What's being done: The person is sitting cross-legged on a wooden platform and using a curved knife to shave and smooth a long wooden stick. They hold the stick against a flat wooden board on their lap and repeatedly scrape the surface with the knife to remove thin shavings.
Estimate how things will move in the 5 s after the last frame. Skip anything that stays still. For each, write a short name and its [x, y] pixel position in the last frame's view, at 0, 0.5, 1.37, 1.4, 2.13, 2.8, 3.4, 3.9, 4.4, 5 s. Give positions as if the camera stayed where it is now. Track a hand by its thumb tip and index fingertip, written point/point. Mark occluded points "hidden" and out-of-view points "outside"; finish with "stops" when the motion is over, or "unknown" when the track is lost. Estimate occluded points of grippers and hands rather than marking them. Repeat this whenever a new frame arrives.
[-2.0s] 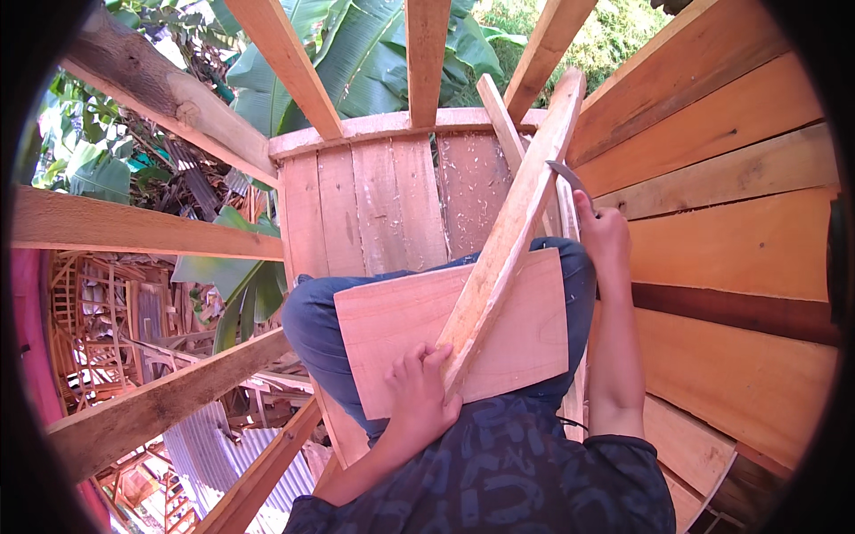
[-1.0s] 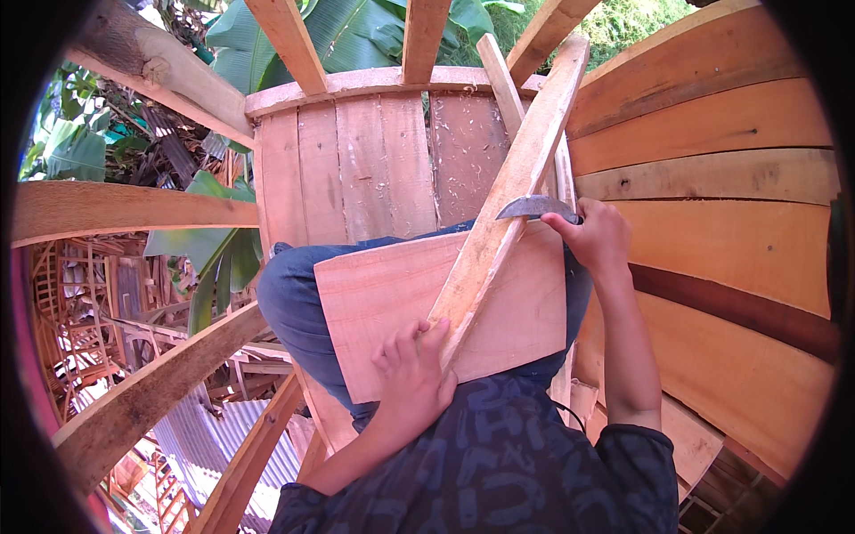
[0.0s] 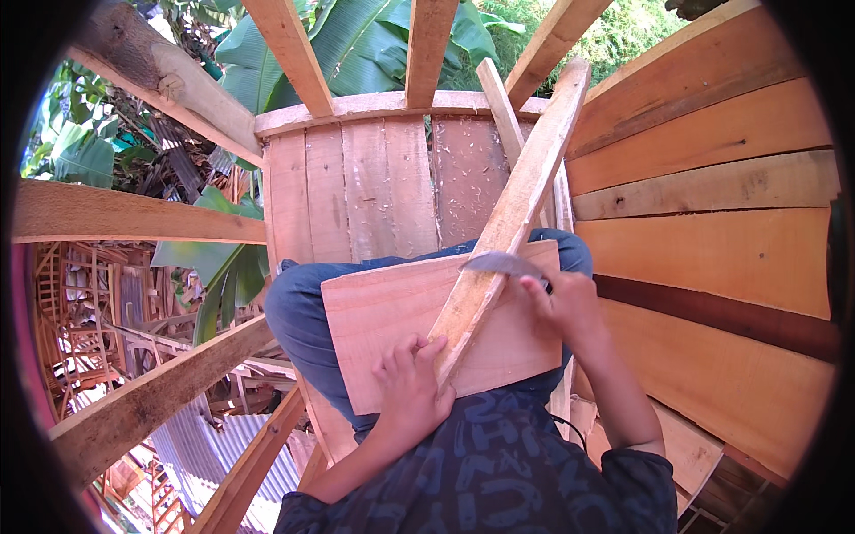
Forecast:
curved knife: [514, 266] [582, 189] [561, 150] [561, 149] [544, 175] [517, 268] [602, 221] [473, 264] [483, 261] [498, 303]
long thick wooden stick: [513, 220] [507, 221] [501, 218] [501, 217] [514, 220] [502, 228] [508, 229] [493, 238] [484, 237] [491, 247]
left hand: [445, 385]/[439, 338] [442, 392]/[433, 344] [411, 403]/[404, 356] [408, 405]/[401, 358] [455, 369]/[442, 293] [457, 366]/[451, 299] [456, 364]/[452, 303] [450, 362]/[441, 296] [418, 421]/[408, 353] [409, 419]/[406, 355]
right hand: [522, 278]/[544, 283] [555, 251]/[568, 264] [561, 166]/[538, 183] [558, 164]/[535, 180] [531, 197]/[524, 209] [523, 282]/[546, 293] [598, 232]/[606, 260] [483, 288]/[504, 277] [484, 286]/[501, 277] [504, 316]/[531, 325]

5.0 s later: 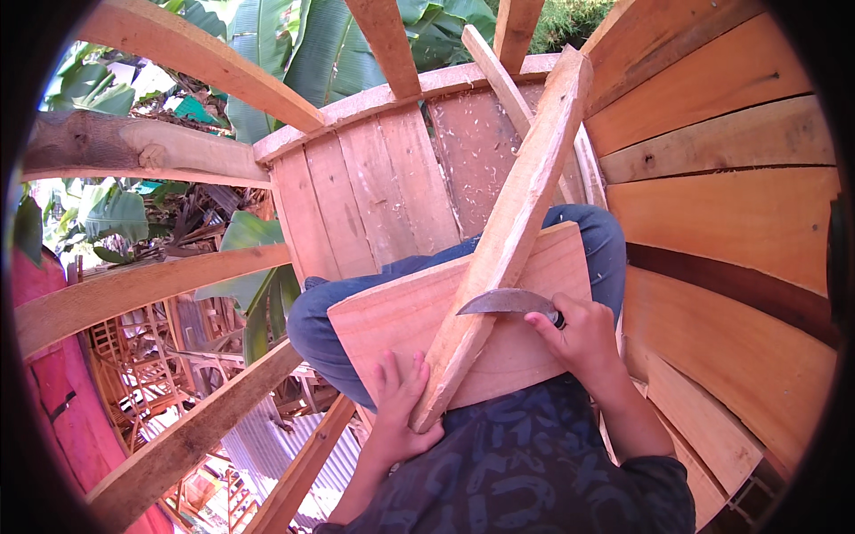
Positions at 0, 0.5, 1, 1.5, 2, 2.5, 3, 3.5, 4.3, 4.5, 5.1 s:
curved knife: [518, 302] [520, 280] [510, 303] [599, 183] [530, 276] [541, 256] [522, 275] [612, 158] [639, 176] [519, 294] [600, 181]
long thick wooden stick: [509, 238] [501, 236] [507, 237] [510, 240] [509, 245] [506, 245] [506, 246] [509, 244] [509, 253] [505, 262] [510, 234]
left hand: [439, 424]/[427, 364] [449, 428]/[432, 374] [448, 427]/[431, 375] [455, 427]/[437, 376] [453, 423]/[440, 375] [456, 421]/[441, 374] [455, 425]/[439, 376] [456, 424]/[438, 379] [455, 423]/[436, 377] [451, 426]/[435, 380] [454, 418]/[438, 374]
right hand: [524, 318]/[558, 321] [525, 292]/[573, 293] [518, 319]/[562, 316] [599, 207]/[631, 237] [529, 293]/[584, 288] [542, 261]/[597, 265] [521, 295]/[572, 287] [612, 175]/[637, 220] [632, 196]/[654, 231] [526, 303]/[583, 292] [600, 198]/[618, 223]

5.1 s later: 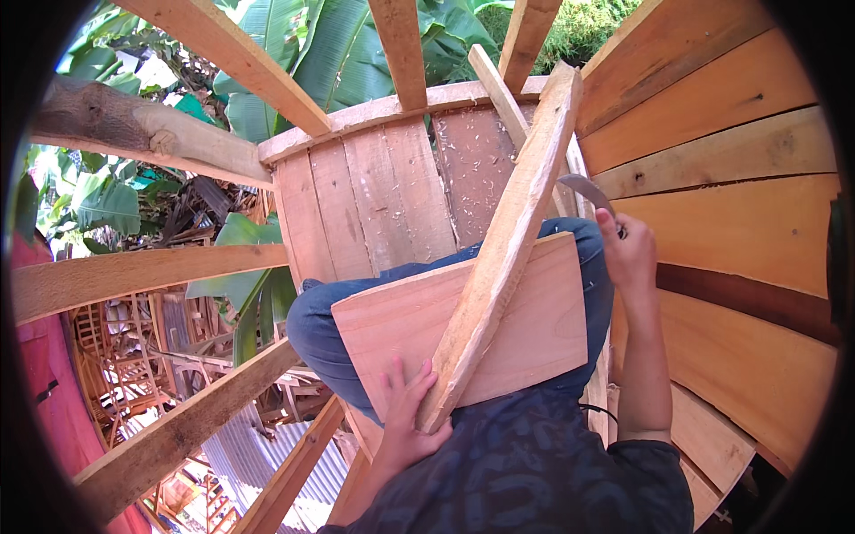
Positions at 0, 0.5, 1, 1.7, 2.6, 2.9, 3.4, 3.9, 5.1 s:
curved knife: [594, 195] [539, 150] [572, 186] [518, 247] [629, 151] [524, 229] [508, 256] [541, 194] [508, 238]
long thick wooden stick: [508, 243] [496, 244] [508, 236] [471, 239] hidden hidden hidden [481, 244] [478, 237]
left hand: [449, 421]/[435, 376] [445, 420]/[429, 377] [473, 383]/[432, 310] [459, 361]/[426, 303] unknown
right hand: [595, 210]/[610, 235] [518, 192]/[527, 183] [528, 221]/[524, 201] [533, 265]/[553, 261] [626, 165]/[641, 198] [523, 247]/[569, 248] [519, 259]/[570, 258] [539, 208]/[592, 215] [522, 253]/[552, 252]

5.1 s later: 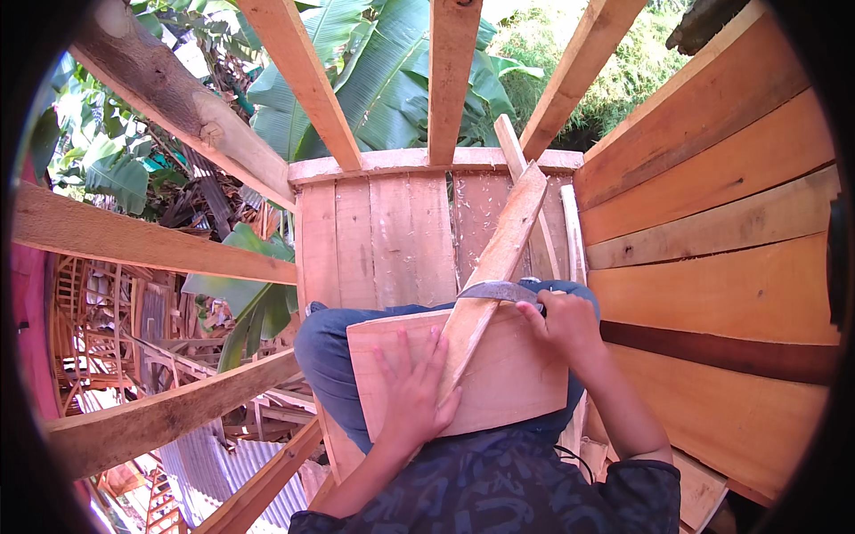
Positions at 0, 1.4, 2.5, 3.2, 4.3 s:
curved knife: [508, 291] [529, 251] [507, 290] [525, 260] [545, 250]
right hand: [519, 305]/[544, 307] [537, 271]/[556, 279] [525, 293]/[548, 296] [529, 288]/[551, 290] [558, 269]/[568, 282]

